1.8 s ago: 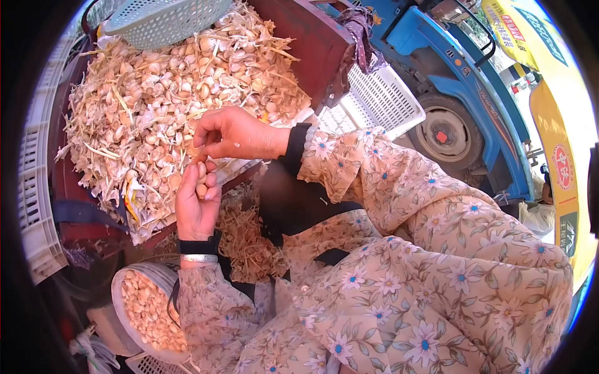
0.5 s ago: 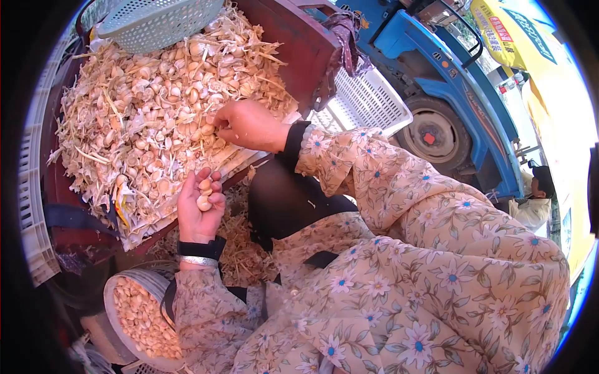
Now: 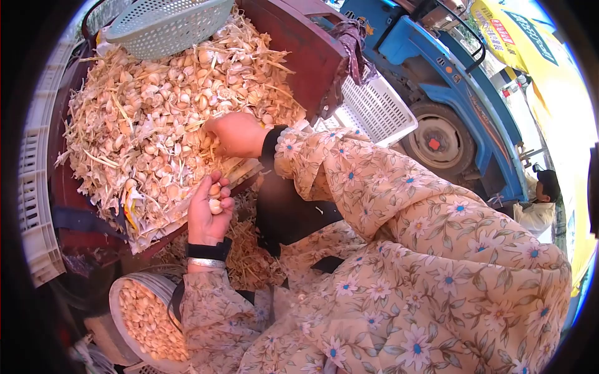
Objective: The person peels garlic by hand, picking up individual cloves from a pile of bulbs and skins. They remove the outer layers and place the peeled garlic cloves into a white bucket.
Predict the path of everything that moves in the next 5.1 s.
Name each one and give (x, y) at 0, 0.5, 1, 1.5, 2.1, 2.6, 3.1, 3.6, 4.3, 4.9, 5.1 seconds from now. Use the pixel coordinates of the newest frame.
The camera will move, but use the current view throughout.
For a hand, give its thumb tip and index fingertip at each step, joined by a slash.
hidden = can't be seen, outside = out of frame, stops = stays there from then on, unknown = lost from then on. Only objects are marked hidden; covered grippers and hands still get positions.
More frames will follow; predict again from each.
handful of peeled garlic cloves: (215, 198) (212, 199) (208, 202) (223, 209) hidden hidden hidden hidden hidden hidden hidden
garlic clove: hidden (208, 163) (206, 177) (216, 178) hidden hidden hidden hidden hidden hidden hidden
large garlic clove: hidden hidden hidden hidden hidden hidden hidden (166, 174) (185, 193) (202, 201) (217, 244)
left hand: (207, 175)/(216, 174) (201, 169)/(209, 166) (195, 173)/(210, 171) (216, 178)/(215, 166) outside outside (126, 322)/(119, 317) (169, 191)/(171, 184) (177, 193)/(184, 187) (192, 198)/(200, 193) (195, 237)/(215, 229)
right hand: (220, 150)/(216, 136) (216, 171)/(214, 157) (213, 170)/(212, 163) (221, 166)/(231, 170) (184, 200)/(173, 185) (190, 195)/(190, 184) (172, 184)/(168, 183) (171, 179)/(166, 168) (200, 185)/(192, 187) (203, 187)/(196, 190) (214, 176)/(210, 185)

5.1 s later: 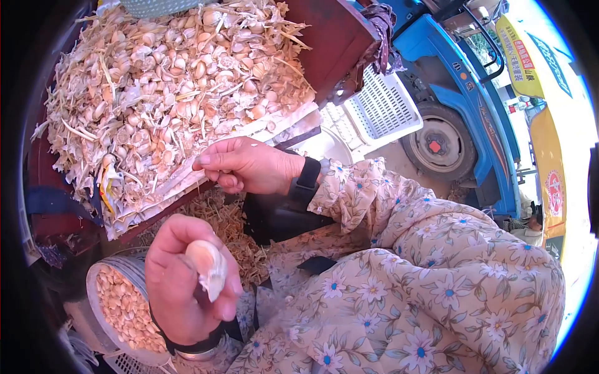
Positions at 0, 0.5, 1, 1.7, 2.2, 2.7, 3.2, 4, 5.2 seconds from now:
large garlic clove: (207, 264) hidden hidden hidden hidden (277, 309) hidden hidden hidden
small garlic clove: hidden (213, 172) (210, 180) (272, 142) hidden hidden hidden hidden hidden
left hand: (177, 256)/(204, 240) outside outside outside outside/(445, 345) (275, 309)/(259, 303) (121, 338)/(122, 338) (135, 278)/(130, 276) (155, 235)/(153, 228)
right hand: (204, 159)/(197, 169) (217, 124)/(193, 158) (214, 132)/(188, 167) (270, 137)/(257, 133) (352, 140)/(343, 136) (330, 220)/(305, 202) (244, 224)/(231, 221) (241, 204)/(235, 200) (266, 203)/(254, 194)

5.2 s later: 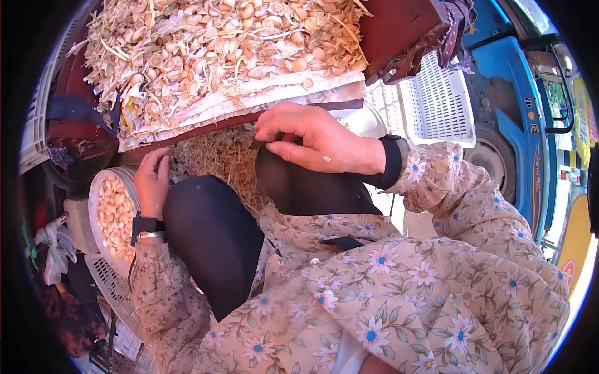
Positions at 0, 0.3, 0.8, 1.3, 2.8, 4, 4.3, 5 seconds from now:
white woven sack: (239, 100) (239, 100) (239, 100) (239, 100) (207, 120) (326, 87) stops
left hand: (164, 158)/(163, 151) (211, 147)/(208, 147) (218, 151)/(213, 150) (223, 149)/(219, 146) (172, 159)/(160, 145) (303, 67)/(306, 60) (295, 72)/(298, 58) (253, 55)/(263, 62)
right hand: (277, 150)/(267, 138) (283, 167)/(272, 156) (262, 149)/(254, 140) (266, 150)/(256, 141) (317, 76)/(324, 55) (341, 76)/(335, 66) (340, 76)/(341, 69) (340, 84)/(326, 59)

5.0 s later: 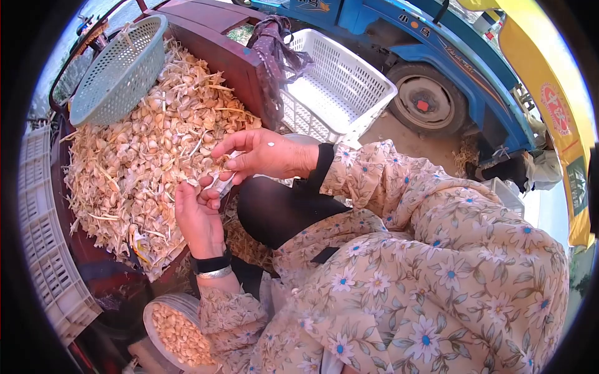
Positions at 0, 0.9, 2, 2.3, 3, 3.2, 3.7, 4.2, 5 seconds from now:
garlic clove: (193, 183) hidden (241, 214) hidden hidden hidden (249, 222) hidden hidden
left hand: (182, 182)/(191, 180) (214, 211)/(216, 208) (228, 205)/(231, 198) (243, 206)/(240, 200) (254, 167)/(258, 173) (268, 168)/(271, 170) (239, 200)/(240, 198) (204, 153)/(195, 151) (203, 153)/(204, 158)
right hand: (231, 165)/(215, 157) (140, 79)/(146, 87) (362, 127)/(343, 106) (443, 172)/(414, 90) (490, 111)/(484, 88) (475, 94)/(467, 84) (287, 167)/(279, 154) (228, 150)/(225, 145) (212, 139)/(212, 138)

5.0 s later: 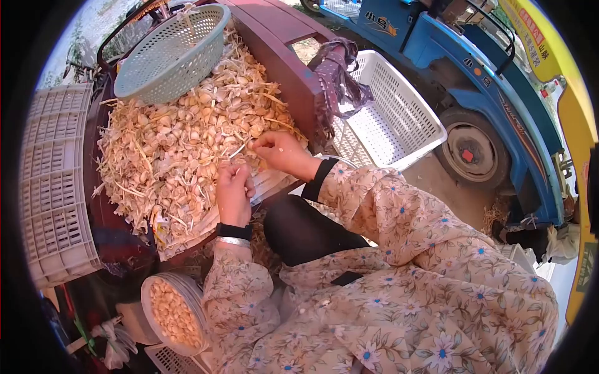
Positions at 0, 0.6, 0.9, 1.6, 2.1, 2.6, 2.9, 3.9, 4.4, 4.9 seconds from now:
garlic clove: hidden (240, 264) (199, 321) (173, 339) hidden hidden hidden hidden hidden hidden
garlic clove: (251, 145) hidden hidden (203, 290) (214, 288) (197, 330) hidden hidden hidden hidden
left hand: (244, 164)/(244, 169) (220, 248)/(226, 242) (181, 308)/(184, 307) (173, 340)/(162, 329) (168, 331)/(162, 325) (200, 333)/(200, 322) (229, 326)/(229, 317) unknown
right hand: (256, 152)/(256, 149) (234, 265)/(215, 259) (201, 303)/(188, 302) (203, 296)/(198, 292) (213, 290)/(209, 286) (200, 331)/(190, 325) (233, 338)/(214, 333) unknown

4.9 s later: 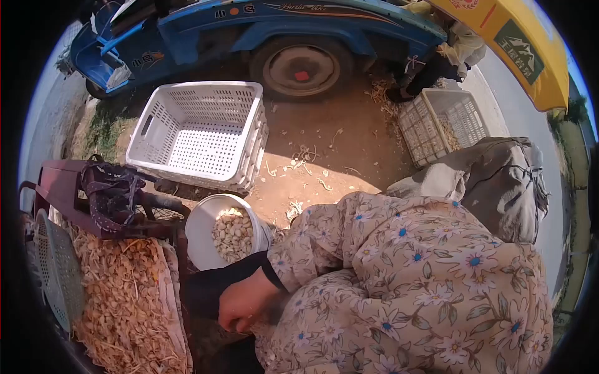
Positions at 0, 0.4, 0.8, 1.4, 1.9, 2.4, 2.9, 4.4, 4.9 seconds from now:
white woven sack: (173, 304) (166, 329) (165, 307) stops
garlic clove: hidden hidden hidden hidden hidden (153, 329) (162, 346) hidden outside
left hand: (191, 372)/(186, 373) (184, 373)/(180, 370) (152, 300)/(145, 294) (159, 298)/(151, 299) (144, 310)/(141, 312) (153, 321)/(149, 328) (153, 352)/(159, 343) (198, 363)/(197, 356) outside
right hand: (244, 331)/(236, 330) (171, 290)/(163, 283) (167, 283)/(161, 279) (149, 269)/(146, 267) (152, 270)/(147, 269) (155, 269)/(153, 268) (151, 265)/(149, 264) (198, 358)/(201, 348) (194, 346)/(195, 341)

